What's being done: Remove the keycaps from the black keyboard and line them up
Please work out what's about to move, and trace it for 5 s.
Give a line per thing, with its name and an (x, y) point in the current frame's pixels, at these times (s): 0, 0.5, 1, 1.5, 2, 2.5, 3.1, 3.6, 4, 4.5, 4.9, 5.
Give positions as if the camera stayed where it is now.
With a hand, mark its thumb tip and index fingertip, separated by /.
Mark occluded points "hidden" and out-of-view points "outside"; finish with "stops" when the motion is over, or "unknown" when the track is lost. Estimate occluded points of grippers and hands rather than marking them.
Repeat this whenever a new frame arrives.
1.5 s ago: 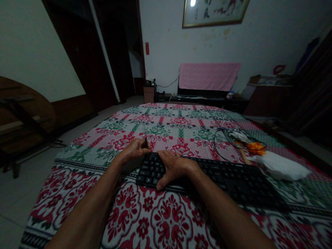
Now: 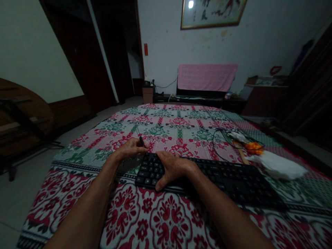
black keycap puller: (142, 142) (143, 143) (142, 141) (145, 136) (148, 133) (144, 132) (138, 132) stops
black keycap: hidden hidden hidden (152, 144) (155, 140) (153, 139) (160, 133) (158, 127) stops
left hand: (149, 151)/(148, 150) (149, 153)/(148, 152) (148, 150)/(146, 151) (154, 142)/(151, 142) (156, 138)/(154, 138) (153, 136)/(152, 137) (146, 132)/(145, 134) stops

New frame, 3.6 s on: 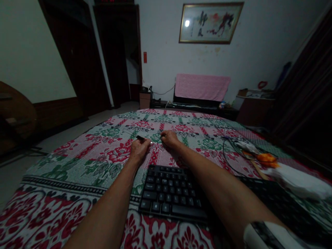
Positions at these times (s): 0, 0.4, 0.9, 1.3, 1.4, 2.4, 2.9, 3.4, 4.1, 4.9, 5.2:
black keyboard: (217, 201) (217, 201) (217, 201) (217, 201) (217, 201) (217, 201) (217, 201) (217, 201) (216, 196) (206, 182) (205, 180)
black keycap puller: (141, 139) (141, 138) (141, 138) (141, 139) (141, 139) (142, 138) (142, 139) (142, 141) (149, 144) stops
left hand: (151, 140)/(149, 141) (151, 141)/(149, 142) (151, 141)/(150, 142) (152, 141)/(150, 142) (152, 141)/(150, 142) (151, 142)/(150, 142) (152, 142)/(150, 142) (151, 144)/(151, 146) (158, 152)/(155, 147) (155, 154)/(154, 149) (157, 154)/(155, 150)
right hand: (163, 138)/(160, 136) (163, 138)/(159, 134) (164, 138)/(160, 134) (162, 137)/(158, 135) (161, 137)/(158, 135) (161, 137)/(160, 136) (164, 137)/(162, 135) (165, 139)/(163, 141) (186, 219)/(168, 164) (174, 208)/(161, 156) (172, 204)/(162, 154)

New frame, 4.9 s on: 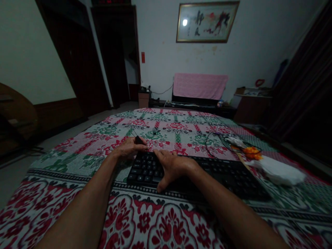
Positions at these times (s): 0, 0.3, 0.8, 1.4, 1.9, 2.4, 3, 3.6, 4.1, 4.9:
black keycap puller: (139, 140) (141, 141) (144, 140) (145, 139) (144, 137) (149, 136) (143, 135) (138, 138) stops
black keycap: hidden hidden hidden hidden (152, 146) (156, 147) (161, 145) (159, 131) stops
left hand: (146, 148)/(146, 144) (148, 148)/(148, 145) (151, 148)/(149, 144) (151, 146)/(150, 144) (153, 144)/(150, 141) (158, 143)/(155, 142) (153, 140)/(149, 137) (148, 141)/(145, 140) stops
right hand: (161, 193)/(153, 150) (160, 190)/(153, 149) (159, 186)/(153, 147) (159, 186)/(153, 149) (156, 173)/(152, 146) (158, 148)/(155, 147) (163, 145)/(161, 146) (160, 131)/(158, 131) (160, 132)/(158, 132) (162, 135)/(162, 138)

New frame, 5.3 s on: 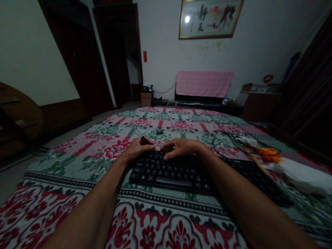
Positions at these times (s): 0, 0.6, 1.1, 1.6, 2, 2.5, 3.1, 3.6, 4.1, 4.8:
black keycap puller: (145, 140) (151, 141) (151, 140) (150, 138) (150, 134) (149, 134) (148, 134) (148, 134) (148, 137) (153, 139)
black keycap: hidden hidden hidden (159, 149) (163, 145) (170, 145) (166, 132) stops
left hand: (155, 147)/(153, 144) (159, 150)/(157, 146) (160, 148)/(157, 145) (162, 144)/(157, 142) (161, 140)/(156, 137) (158, 138)/(154, 136) (158, 137)/(154, 135) (158, 138)/(154, 136) (158, 143)/(155, 140) (162, 148)/(160, 144)
right hand: (166, 159)/(160, 152) (169, 163)/(160, 152) (167, 159)/(160, 154) (161, 151)/(161, 152) (165, 145)/(164, 146) (170, 145)/(169, 146) (168, 134)/(167, 133) unknown

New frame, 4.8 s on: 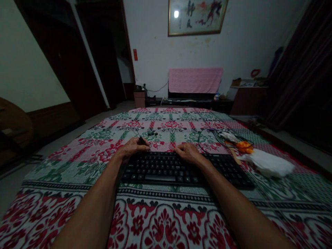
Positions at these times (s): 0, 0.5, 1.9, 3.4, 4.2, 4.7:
black keycap: hidden hidden (152, 148) (160, 133) stops
left hand: (150, 149)/(149, 145) (153, 151)/(151, 147) (152, 146)/(150, 143) (148, 142)/(145, 141) stops
right hand: (176, 148)/(181, 156) (176, 148)/(181, 156) (153, 151)/(149, 150) (161, 133)/(160, 133) stops

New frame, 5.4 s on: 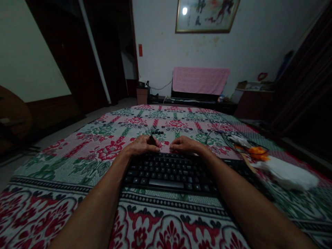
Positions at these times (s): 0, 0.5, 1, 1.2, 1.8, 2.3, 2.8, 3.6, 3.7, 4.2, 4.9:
black keycap: hidden hidden hidden hidden (165, 149) (165, 148) (168, 144) (166, 132) stops
left hand: (160, 150)/(159, 146) (163, 152)/(163, 149) (164, 151)/(163, 147) (164, 151)/(163, 147) (164, 146)/(160, 144) (165, 146)/(161, 143) (159, 143)/(155, 141) (159, 143)/(156, 142) (159, 144)/(156, 142) (159, 144)/(156, 142) (165, 148)/(162, 144)
right hand: (171, 148)/(172, 152) (172, 149)/(172, 152) (171, 147)/(172, 151) (170, 147)/(171, 151) (166, 152)/(162, 150) (165, 152)/(164, 153) (168, 146)/(169, 148) (167, 133)/(167, 133) (167, 133)/(167, 134) (167, 133)/(166, 132) (175, 145)/(173, 147)

